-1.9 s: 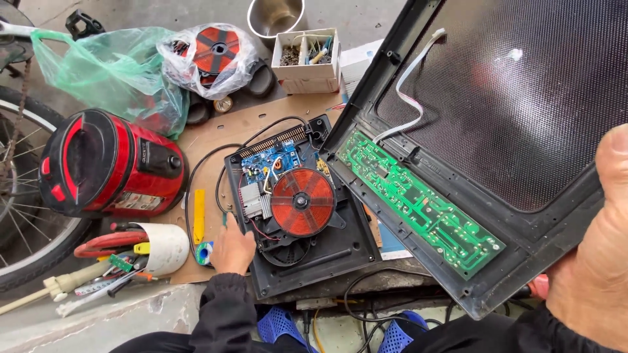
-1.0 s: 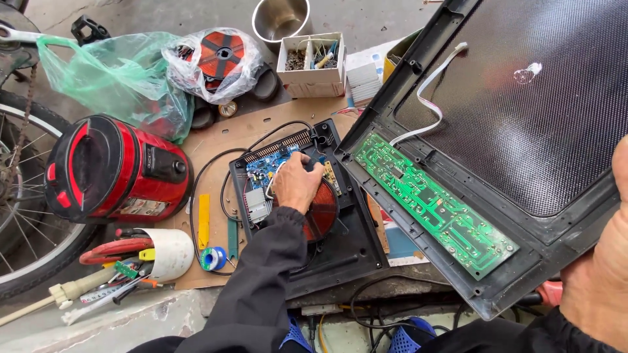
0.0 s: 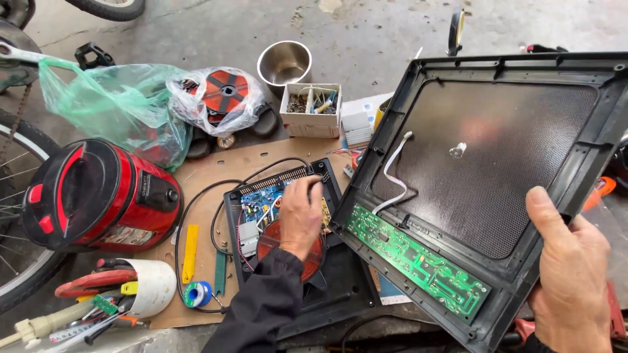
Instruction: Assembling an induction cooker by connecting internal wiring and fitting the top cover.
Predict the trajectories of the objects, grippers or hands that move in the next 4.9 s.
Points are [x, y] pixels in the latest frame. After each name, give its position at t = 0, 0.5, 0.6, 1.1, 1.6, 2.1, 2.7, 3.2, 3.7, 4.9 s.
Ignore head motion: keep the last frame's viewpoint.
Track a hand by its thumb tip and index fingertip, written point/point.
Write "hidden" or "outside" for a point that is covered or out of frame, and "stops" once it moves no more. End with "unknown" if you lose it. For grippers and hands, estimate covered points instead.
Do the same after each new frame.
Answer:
black cooker top cover: [471, 181] [472, 199] [472, 203] [464, 223] [415, 224] [407, 209] [390, 187] [386, 185] [385, 185] [390, 184]
white ribbon cable: [389, 176] [389, 209] [385, 211] [390, 240] [380, 259] [384, 256] [369, 237] [367, 229] [370, 229] [375, 236]
left hand: [322, 188]/[321, 183] [394, 172]/[392, 162] [388, 172]/[387, 166] [357, 202]/[359, 190] [347, 234]/[346, 224] [343, 229]/[349, 223] [325, 210]/[331, 206] [333, 209]/[336, 198] [335, 212]/[339, 204] [346, 218]/[350, 211]
right hand: [542, 200]/[533, 196] [527, 217]/[520, 234] [524, 221]/[515, 228] [513, 218]/[516, 238] [441, 219]/[447, 214] [450, 218]/[444, 194] [421, 204]/[416, 172] [399, 206]/[405, 171] [403, 204]/[408, 174] [404, 203]/[411, 173]

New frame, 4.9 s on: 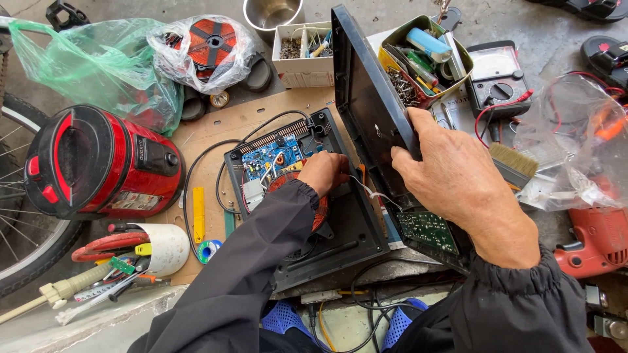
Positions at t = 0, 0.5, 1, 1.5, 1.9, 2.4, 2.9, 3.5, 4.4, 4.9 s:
black cooker top cover: [387, 135] [388, 134] [390, 136] [390, 137] [393, 140] [393, 142] [393, 142] [393, 145] [394, 148] [411, 150]
white ribbon cable: [373, 194] [371, 204] [373, 199] [374, 181] [379, 185] [376, 183] [375, 183] [383, 181] [361, 186] [399, 216]
left hand: [341, 177]/[346, 170] [324, 216]/[330, 211] [334, 221]/[348, 224] [330, 184]/[335, 185] [334, 185]/[340, 169] [335, 188]/[342, 173] [323, 179]/[327, 188] [362, 165]/[361, 164] [318, 172]/[316, 178] [374, 244]/[371, 246]
right hand: [402, 155]/[410, 121] [407, 152]/[414, 115] [410, 149]/[416, 114] [407, 150]/[413, 117] [410, 152]/[415, 121] [411, 154]/[417, 120] [410, 155]/[415, 122] [412, 170]/[430, 102] [442, 180]/[435, 124] [491, 186]/[494, 167]

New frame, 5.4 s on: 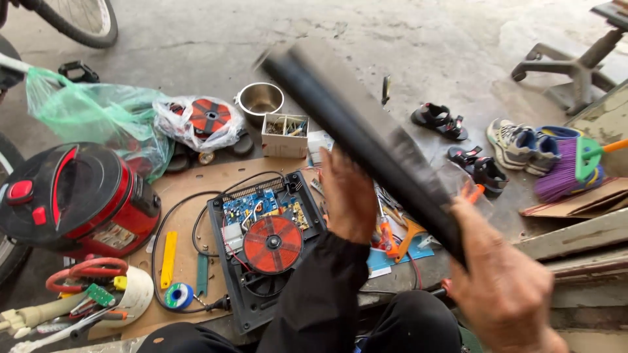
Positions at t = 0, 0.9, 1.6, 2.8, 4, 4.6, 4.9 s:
black cooker top cover: [373, 152] [389, 158] [461, 157] [382, 143] [357, 149] [359, 151] [360, 153]
white ribbon cable: hidden hidden hidden hidden [348, 195] [343, 192] [334, 205]
left hand: [328, 169]/[338, 151] [373, 209]/[377, 197] [416, 219]/[413, 212] [421, 180]/[410, 168] [330, 203]/[336, 183] [324, 203]/[319, 205] [301, 207]/[304, 202]
right hand: [457, 235]/[464, 201] [455, 228]/[498, 147] [483, 117]/[527, 62] [434, 219]/[439, 199] [383, 171]/[393, 173] stops

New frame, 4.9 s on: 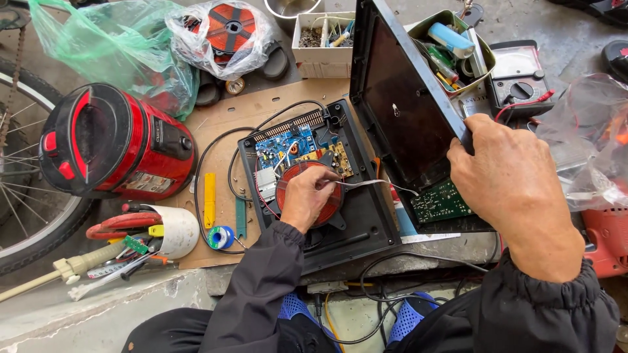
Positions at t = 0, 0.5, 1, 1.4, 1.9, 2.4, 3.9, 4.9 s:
white ribbon cable: [378, 181] [383, 170] [380, 175] [379, 175] [383, 175] [388, 175] [397, 159] [403, 168]
left hand: [333, 184]/[337, 177] [345, 189]/[339, 193] [355, 192]/[363, 191] [352, 191]/[358, 192] [348, 201]/[355, 195] [348, 199]/[355, 198] [350, 178]/[359, 171] [350, 169]/[371, 158]
right hand: [463, 146]/[475, 149] [465, 142]/[476, 144] [465, 141]/[478, 149] [466, 141]/[480, 149] [466, 142]/[478, 149] [468, 143]/[479, 148] [473, 145]/[486, 151] [471, 151]/[490, 159]

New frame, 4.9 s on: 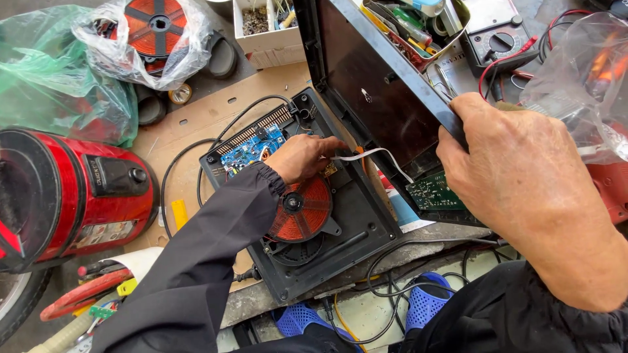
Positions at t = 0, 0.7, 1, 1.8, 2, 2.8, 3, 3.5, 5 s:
black cooker top cover: [392, 103] [391, 101] [395, 100] [395, 104] [397, 102] [389, 103] [387, 99] [377, 100] [406, 119]
left hand: [323, 162]/[343, 145] [328, 158]/[341, 152] [334, 156]/[343, 151] [339, 159]/[350, 154] [340, 160]/[346, 154] [337, 161]/[347, 154] [335, 156]/[336, 153] [330, 155]/[334, 152] [335, 265]/[334, 250]
right hand: [452, 130]/[475, 136] [464, 127]/[469, 122] [467, 130]/[467, 118] [466, 133]/[460, 125] [466, 130]/[463, 121] [455, 127]/[464, 122] [450, 128]/[464, 125] [440, 125]/[458, 125] [446, 133]/[474, 129]

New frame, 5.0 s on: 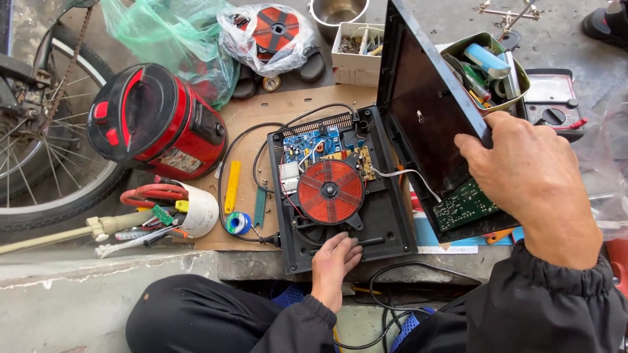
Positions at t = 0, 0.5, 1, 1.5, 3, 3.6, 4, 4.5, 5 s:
black cooker top cover: [442, 126] [438, 125] [434, 125] [435, 127] [432, 126] [430, 126] [429, 125] [428, 126] [426, 133]
left hand: [346, 241]/[347, 235] [352, 232]/[359, 230] [356, 224]/[361, 224] [350, 228]/[357, 222] [349, 229]/[355, 222] [360, 216]/[364, 214] [365, 211]/[368, 211] [365, 213]/[369, 213] [365, 207]/[370, 211]
right hand: [468, 140]/[491, 147] [470, 136]/[491, 136] [468, 134]/[489, 142] [468, 136]/[487, 144] [464, 137]/[477, 142] [463, 138]/[480, 145] [463, 138]/[478, 144] [461, 140]/[482, 147] [459, 152]/[477, 145]

